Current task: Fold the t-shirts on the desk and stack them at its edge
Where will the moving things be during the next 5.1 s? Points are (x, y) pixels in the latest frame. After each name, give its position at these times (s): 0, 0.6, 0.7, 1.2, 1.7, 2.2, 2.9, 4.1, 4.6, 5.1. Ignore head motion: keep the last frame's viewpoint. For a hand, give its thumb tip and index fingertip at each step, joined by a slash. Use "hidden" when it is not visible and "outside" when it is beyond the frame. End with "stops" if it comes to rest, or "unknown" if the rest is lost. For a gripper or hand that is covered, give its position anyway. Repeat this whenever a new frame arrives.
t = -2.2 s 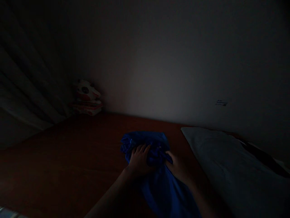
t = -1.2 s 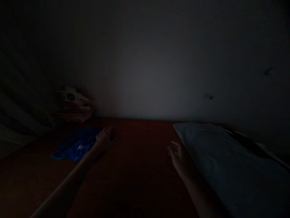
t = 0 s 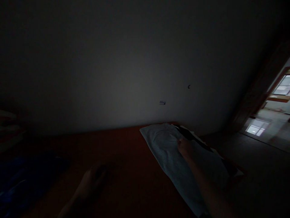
grey t-shirt: (181, 160) (132, 143) (113, 154) (111, 179) (99, 162) (12, 174) outside stops
black t-shirt: (190, 135) (190, 135) (190, 135) (190, 135) (190, 135) (190, 135) (190, 135) (141, 151) (110, 166) (100, 169)
left hand: (107, 169)/(108, 169) (87, 158)/(98, 152) (72, 159)/(90, 147) (113, 196)/(105, 156) (89, 165)/(86, 153) (14, 181)/outside (109, 161)/(107, 158) (115, 174)/(105, 151) (107, 165)/(106, 161) (101, 165)/(98, 161)
right hand: (178, 140)/(176, 143) (129, 107)/(127, 111) (134, 108)/(133, 111) (118, 167)/(118, 160) (139, 148)/(141, 149) (136, 153)/(138, 152) (137, 157)/(137, 155) (133, 121)/(134, 126) (126, 155)/(124, 153) (140, 146)/(135, 151)

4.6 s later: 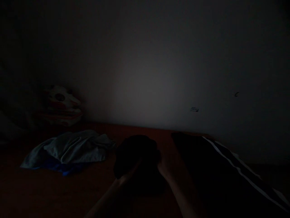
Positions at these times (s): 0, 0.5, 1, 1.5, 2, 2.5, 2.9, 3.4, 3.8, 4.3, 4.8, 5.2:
black t-shirt: (137, 160) (137, 162) (88, 163) (92, 160) stops
black t-shirt with white stripe: (222, 173) (222, 173) (222, 173) (222, 173) (222, 173) (222, 173) (241, 186) (183, 153) (141, 172) (132, 160) (84, 158) (90, 152)
left hand: (135, 159)/(133, 155) (134, 158)/(130, 152) (94, 131)/(88, 126) (122, 155)/(124, 150) (135, 157)/(133, 153) (136, 155)/(133, 152) (137, 157)/(134, 155) (131, 153)/(128, 140) (143, 175)/(139, 153) (116, 143)/(120, 132) (82, 132)/(82, 124) (138, 158)/(140, 155)
right hand: (153, 155)/(151, 153) (167, 151)/(161, 154) (162, 152)/(159, 155) (162, 151)/(159, 156) (166, 150)/(162, 152) (207, 158)/(211, 161) (214, 152)/(217, 159) (180, 113)/(172, 117) (157, 164)/(155, 160) (168, 155)/(166, 155) stops

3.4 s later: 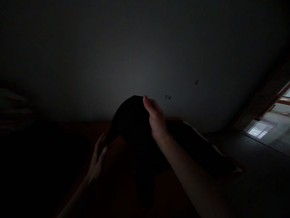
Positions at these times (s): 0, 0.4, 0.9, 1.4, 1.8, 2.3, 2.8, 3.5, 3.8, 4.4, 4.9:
black t-shirt with white stripe: (138, 133) (118, 162) (107, 154) (43, 168) (49, 159) stops
black t-shirt: (202, 148) (202, 148) (202, 148) (202, 148) (202, 148) (202, 148) (192, 148) (162, 127) (141, 153) (124, 152) (105, 137)
left hand: (106, 147)/(103, 136) (124, 164)/(118, 146) (88, 141)/(92, 129) (33, 139)/(33, 128) (117, 150)/(119, 147) (112, 144)/(109, 142) (113, 145)/(112, 144) (112, 144)/(110, 137) (126, 160)/(121, 140) (118, 161)/(115, 142) (98, 146)/(85, 131)
right hand: (147, 100)/(142, 105) (136, 151)/(135, 147) (145, 140)/(145, 141) (143, 142)/(142, 143) (144, 141)/(143, 142) (163, 138)/(161, 138) (191, 144)/(190, 143) (170, 98)/(164, 100) (144, 144)/(150, 143) (135, 139)/(134, 141) (148, 142)/(149, 140)

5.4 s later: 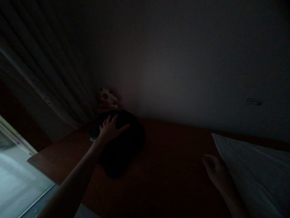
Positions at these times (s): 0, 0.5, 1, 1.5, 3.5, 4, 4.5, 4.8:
white printed t-shirt: (258, 176) (258, 176) (258, 176) (284, 200) (178, 163) (136, 137) (114, 143) (112, 141)
left hand: (127, 126)/(114, 113) (154, 146)/(155, 138) (172, 154)/(170, 153) (166, 148)/(163, 147) (173, 177)/(172, 163) (127, 113)/(127, 107) (121, 129)/(114, 120) (143, 134)/(146, 126)
right hand: (203, 157)/(203, 156) (205, 155)/(203, 154) outside outside (189, 158)/(185, 160) (195, 157)/(196, 156) stops

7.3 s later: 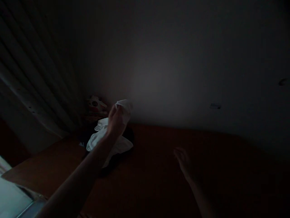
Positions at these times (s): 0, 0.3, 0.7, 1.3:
white printed t-shirt: (111, 134) (149, 162) (159, 166) (152, 165)
left hand: (122, 103)/(126, 103) (171, 141)/(170, 138) (147, 157)/(147, 148) (135, 140)/(134, 140)
right hand: (175, 151)/(175, 148) (175, 153)/(173, 148) (193, 148)/(195, 148) (174, 153)/(175, 157)

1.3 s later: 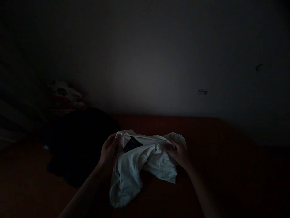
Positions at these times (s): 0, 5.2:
white printed t-shirt: (143, 160) (155, 176)
left hand: (120, 136)/(120, 135) (139, 131)/(139, 130)
right hand: (166, 144)/(166, 147) (199, 147)/(196, 145)

